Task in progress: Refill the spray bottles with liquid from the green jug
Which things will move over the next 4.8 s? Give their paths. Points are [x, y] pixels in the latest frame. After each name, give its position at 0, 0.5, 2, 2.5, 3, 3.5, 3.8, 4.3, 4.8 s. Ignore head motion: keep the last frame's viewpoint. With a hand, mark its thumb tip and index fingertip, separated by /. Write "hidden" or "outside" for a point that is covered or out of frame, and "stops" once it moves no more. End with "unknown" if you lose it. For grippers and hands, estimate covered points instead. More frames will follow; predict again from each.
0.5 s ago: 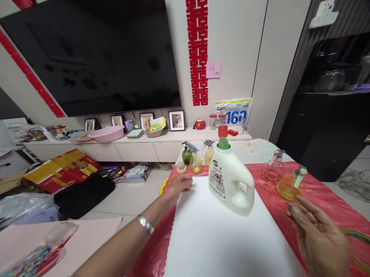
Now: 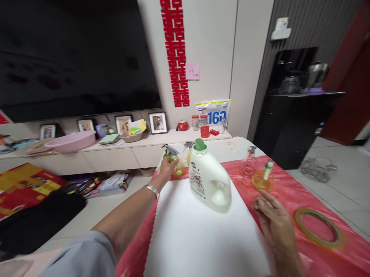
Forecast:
clear yellow spray bottle body: hidden hidden [195, 229] [190, 232] [191, 231] [192, 228] [194, 227] [192, 225] [187, 224]
grey trigger spray head with tube: hidden hidden [198, 207] [193, 210] [188, 215] [195, 217] [200, 216] [244, 210] [218, 213]
right hand: [260, 201]/[261, 193] [260, 201]/[259, 192] [190, 222]/[194, 211] [189, 227]/[190, 217] [183, 230]/[184, 214] [186, 230]/[188, 210] [192, 225]/[193, 205] [227, 209]/[232, 194] [218, 217]/[217, 206]

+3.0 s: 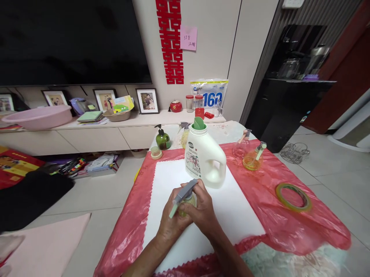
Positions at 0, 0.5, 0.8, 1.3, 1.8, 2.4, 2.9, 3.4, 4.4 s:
clear yellow spray bottle body: [186, 205] [186, 204] [187, 203] [185, 202] [180, 200] [172, 185] [173, 189] stops
grey trigger spray head with tube: [185, 192] [192, 194] [197, 193] [242, 186] [213, 189] [196, 203] stops
pale green detergent jug: [204, 155] [204, 155] [204, 155] [204, 155] [204, 155] [204, 155] [204, 155] [204, 155] [222, 173]
left hand: [194, 208]/[188, 193] [197, 209]/[189, 191] [198, 207]/[190, 189] [195, 211]/[186, 192] [192, 209]/[182, 189] [181, 191]/[169, 176] [182, 198]/[169, 179] stops
right hand: [180, 205]/[181, 191] [184, 205]/[184, 188] [189, 200]/[190, 183] [225, 185]/[230, 172] [213, 192]/[211, 183] [204, 202]/[199, 198] [223, 184]/[226, 178] [217, 168]/[225, 162] [241, 161]/[241, 154]

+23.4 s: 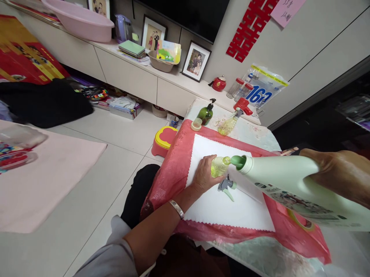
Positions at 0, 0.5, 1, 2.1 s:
left hand: [224, 176]/[217, 156] [223, 176]/[216, 156] [220, 175]/[214, 155] [213, 162]/[214, 156]

